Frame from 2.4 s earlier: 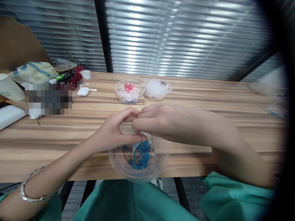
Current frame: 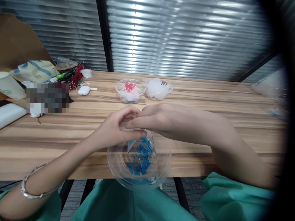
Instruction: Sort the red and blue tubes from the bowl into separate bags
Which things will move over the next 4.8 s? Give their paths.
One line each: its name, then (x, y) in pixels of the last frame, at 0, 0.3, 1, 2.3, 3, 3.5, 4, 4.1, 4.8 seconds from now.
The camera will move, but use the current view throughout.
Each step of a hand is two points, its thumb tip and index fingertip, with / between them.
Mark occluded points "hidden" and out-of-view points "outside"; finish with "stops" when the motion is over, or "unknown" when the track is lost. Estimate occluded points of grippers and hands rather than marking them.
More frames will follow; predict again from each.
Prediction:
large clear plastic bowl: (139, 158) (134, 146) (136, 143) (138, 139) stops
small clear zip bag: (132, 138) (130, 126) (127, 127) (131, 123) (130, 133) stops
bunch of small blue tubes: hidden hidden hidden (145, 122) (136, 120) (137, 119) (141, 117) (141, 116) hidden
left hand: (145, 134)/(144, 118) (139, 119)/(136, 110) (136, 116)/(135, 111) (138, 118)/(133, 107) (144, 128)/(139, 120) (144, 127)/(140, 120) (145, 127)/(140, 120) (145, 127)/(140, 120) (145, 126)/(141, 115)
right hand: (150, 124)/(138, 132) (149, 137)/(140, 153) (144, 136)/(140, 142) (144, 126)/(142, 131) (137, 121)/(136, 128) (138, 118)/(135, 125) (140, 123)/(131, 124) (141, 121)/(132, 124) (139, 111)/(132, 114)

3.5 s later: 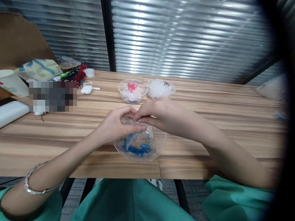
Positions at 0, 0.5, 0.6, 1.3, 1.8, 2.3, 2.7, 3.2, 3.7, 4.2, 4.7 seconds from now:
small clear zip bag: (132, 133) (132, 133) (132, 133) (133, 133) (133, 130) (133, 130) (133, 129) (133, 129) (133, 129) (133, 129) (133, 126)
left hand: (146, 127)/(142, 120) (147, 128)/(143, 121) (148, 128)/(143, 120) (148, 127)/(144, 115) (146, 126)/(141, 116) (146, 125)/(140, 116) (146, 124)/(140, 117) (146, 124)/(141, 117) (146, 124)/(141, 116) (145, 124)/(141, 117) (143, 121)/(139, 114)
right hand: (141, 118)/(138, 125) (143, 124)/(134, 125) (144, 122)/(135, 124) (142, 111)/(135, 114) (162, 121)/(159, 121) unknown

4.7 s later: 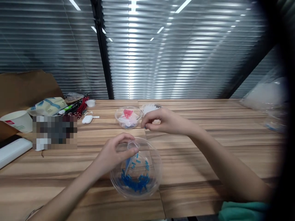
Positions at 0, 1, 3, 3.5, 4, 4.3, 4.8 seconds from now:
small clear zip bag: (130, 155) (130, 157) (171, 151) (166, 154) (166, 153) (164, 151) (155, 158)
left hand: (139, 149)/(135, 141) (138, 149)/(136, 142) (157, 162)/(163, 168) (149, 169)/(153, 171) (149, 164)/(154, 168) (147, 157)/(150, 161) (153, 151)/(158, 151)
right hand: (147, 126)/(141, 129) (133, 144)/(129, 148) (166, 154)/(169, 139) (177, 165)/(161, 137) (169, 162)/(167, 137) (161, 157)/(168, 133) (151, 171)/(149, 139)

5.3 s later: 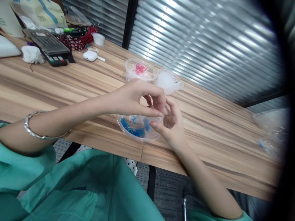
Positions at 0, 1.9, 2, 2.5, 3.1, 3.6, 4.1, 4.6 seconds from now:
large clear plastic bowl: (139, 123) (133, 125) (133, 125) (137, 132) stops
bunch of small blue tubes: hidden (131, 136) (132, 133) (142, 110) (158, 102) (161, 112) (161, 113) (164, 110)
left hand: (160, 115)/(162, 114) (126, 133)/(128, 133) (129, 129)/(128, 131) (138, 109)/(135, 114) (155, 105)/(158, 106) (159, 115)/(166, 118) (158, 114)/(165, 119) (161, 112)/(160, 118)
right hand: (148, 124)/(158, 97) (161, 119)/(165, 102) (163, 119)/(166, 101) (169, 115)/(164, 106) (149, 129)/(149, 111) (151, 131)/(150, 115) (152, 131)/(149, 120) (153, 130)/(147, 118)

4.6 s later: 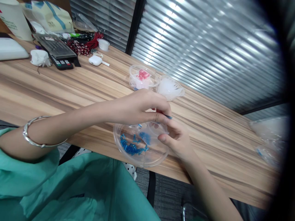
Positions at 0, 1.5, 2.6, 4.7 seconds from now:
left hand: (166, 119)/(165, 125) (166, 122)/(174, 133) (167, 122)/(172, 128) unknown
right hand: (157, 136)/(151, 123) (155, 134)/(152, 120) (155, 135)/(153, 118) (154, 128)/(149, 122)

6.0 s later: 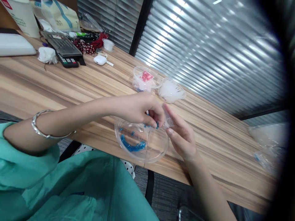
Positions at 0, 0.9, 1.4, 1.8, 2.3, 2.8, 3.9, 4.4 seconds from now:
small clear zip bag: (166, 122) (153, 129) (153, 130) (152, 131) (153, 132) (152, 130) (152, 133) (160, 125)
bunch of small blue tubes: (154, 123) (167, 112) (164, 119) (162, 118) (163, 120) hidden hidden hidden
left hand: (155, 124)/(161, 130) (164, 114)/(171, 115) (163, 116)/(171, 123) (164, 115)/(171, 124) (161, 117)/(170, 125) (159, 114)/(171, 125) (167, 114)/(187, 126) (156, 104)/(160, 115)
right hand: (166, 129)/(168, 106) (156, 136)/(166, 107) (156, 138)/(163, 108) (155, 138)/(163, 107) (155, 140)/(163, 109) (155, 138)/(163, 108) (153, 138)/(163, 110) (157, 130)/(166, 110)

